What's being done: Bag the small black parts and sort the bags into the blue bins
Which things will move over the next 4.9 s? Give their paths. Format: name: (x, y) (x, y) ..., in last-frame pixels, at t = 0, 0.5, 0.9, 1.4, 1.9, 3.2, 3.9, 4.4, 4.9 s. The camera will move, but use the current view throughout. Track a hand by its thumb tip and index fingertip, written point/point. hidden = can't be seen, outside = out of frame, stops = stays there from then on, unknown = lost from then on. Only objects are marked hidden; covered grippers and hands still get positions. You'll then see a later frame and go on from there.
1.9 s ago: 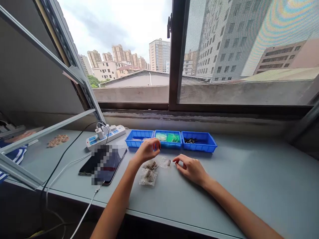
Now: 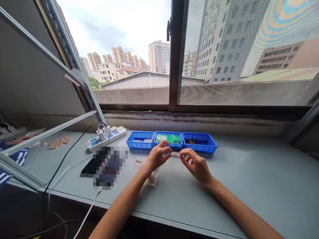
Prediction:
small clear bag with dark part: (175, 155) (140, 134) (131, 137) hidden hidden hidden hidden hidden hidden
small clear bag with dark part: hidden hidden hidden hidden (177, 158) (180, 151) (180, 152) (150, 134) (135, 137)
left hand: (171, 153)/(171, 154) (139, 135)/(141, 137) (132, 136)/(134, 136) (155, 175)/(150, 154) (176, 163)/(179, 165) (177, 154)/(178, 153) (181, 154)/(177, 153) (152, 135)/(150, 134) (136, 136)/(137, 134)
right hand: (181, 156)/(179, 157) (180, 160)/(176, 156) (180, 162)/(175, 160) (180, 163)/(175, 163) (178, 159)/(175, 152) (186, 153)/(184, 158) (185, 153)/(183, 149) (185, 153)/(182, 147) (185, 155)/(180, 152)

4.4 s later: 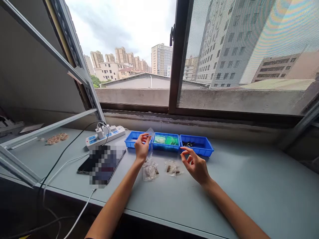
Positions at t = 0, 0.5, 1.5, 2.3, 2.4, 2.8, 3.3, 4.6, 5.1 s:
small clear bag with dark part: (149, 135) (134, 137) (134, 139) hidden hidden hidden hidden hidden hidden
small clear bag with dark part: hidden hidden hidden hidden hidden (175, 168) (175, 168) (178, 163) (178, 160)
left hand: (150, 136)/(149, 135) (135, 136)/(136, 134) (135, 139)/(136, 135) (143, 138)/(144, 136) (148, 137)/(150, 137) (163, 151)/(167, 153) (164, 152)/(166, 154) (164, 155)/(167, 157) (164, 155)/(167, 156)
right hand: (183, 155)/(180, 149) (182, 157)/(177, 154) (180, 160)/(175, 156) (179, 162)/(174, 161) (179, 163)/(173, 161) (180, 164)/(172, 162) (178, 164)/(173, 162) (177, 165)/(175, 161) (177, 160)/(175, 159)

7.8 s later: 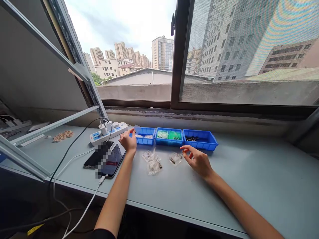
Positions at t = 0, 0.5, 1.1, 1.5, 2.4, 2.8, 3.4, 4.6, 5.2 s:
left hand: (133, 131)/(134, 129) (133, 133)/(134, 130) (132, 133)/(133, 130) (132, 134)/(131, 130) (150, 132)/(151, 131) (172, 150)/(172, 151) (173, 153)/(172, 154) stops
right hand: (184, 152)/(180, 150) (184, 153)/(179, 151) (183, 154)/(179, 153) (182, 156)/(178, 154) (177, 160)/(175, 156) (176, 161)/(174, 157) (177, 161)/(174, 157) (177, 158)/(176, 160) (179, 157)/(178, 159)

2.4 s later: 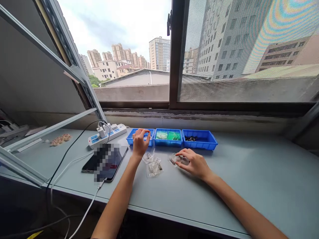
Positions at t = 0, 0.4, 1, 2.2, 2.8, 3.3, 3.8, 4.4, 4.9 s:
small clear bag with dark part: (174, 160) (174, 160) (174, 160) (174, 160) (174, 160) (173, 160) (173, 159) (177, 156) (177, 153)
left hand: (149, 133)/(150, 133) (171, 151)/(172, 152) (173, 154)/(172, 155) (172, 154)/(172, 154) (173, 155)/(173, 156) (170, 154)/(174, 154) (169, 153)/(172, 155) (169, 153)/(172, 155) (175, 155)/(174, 150)
right hand: (177, 161)/(175, 158) (177, 163)/(174, 158) (177, 162)/(174, 158) (177, 159)/(176, 162) (179, 158)/(178, 160) (177, 161)/(175, 158) (177, 161)/(175, 158) (178, 161)/(175, 155) (181, 155)/(178, 149)

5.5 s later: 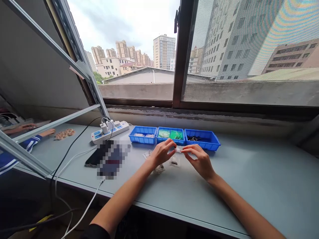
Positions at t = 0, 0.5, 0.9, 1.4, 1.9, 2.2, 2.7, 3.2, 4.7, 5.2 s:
small clear bag with dark part: (179, 150) (179, 150) (179, 151) (179, 150) (179, 153) (168, 139) (142, 133) (146, 134) hidden hidden
left hand: (175, 149)/(175, 149) (177, 150)/(175, 149) (175, 150)/(176, 152) (181, 153)/(178, 148) (180, 152)/(176, 150) (168, 138)/(166, 140) (139, 130)/(139, 128) (145, 131)/(147, 129) (155, 132)/(158, 132) (173, 149)/(172, 150)
right hand: (184, 152)/(180, 153) (183, 152)/(180, 156) (182, 152)/(179, 150) (185, 152)/(181, 150) (178, 157)/(183, 164) (179, 155)/(180, 158) (180, 156)/(180, 159) (180, 156)/(180, 160) (177, 161)/(175, 158) (176, 163)/(176, 160)

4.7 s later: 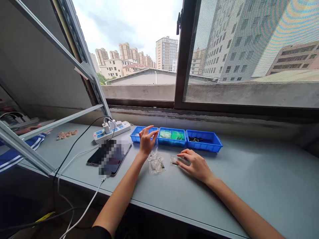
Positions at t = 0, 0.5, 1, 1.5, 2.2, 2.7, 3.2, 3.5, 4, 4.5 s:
small clear bag with dark part: (174, 161) (174, 161) (178, 158) (182, 149) (143, 127) (135, 131) hidden hidden hidden hidden
left hand: (157, 133)/(159, 132) (174, 149)/(173, 151) (178, 154)/(174, 149) (180, 152)/(179, 149) (141, 128)/(142, 128) (133, 130)/(137, 127) (139, 132)/(141, 128) (145, 134)/(145, 135) (163, 136)/(164, 138) (161, 169)/(164, 155)
right hand: (178, 161)/(176, 158) (178, 164)/(177, 160) (180, 160)/(177, 153) (186, 152)/(185, 155) (185, 152)/(183, 146) (184, 153)/(182, 149) (183, 155)/(180, 152) (183, 156)/(180, 154) (179, 160)/(177, 158) (178, 163)/(174, 162)

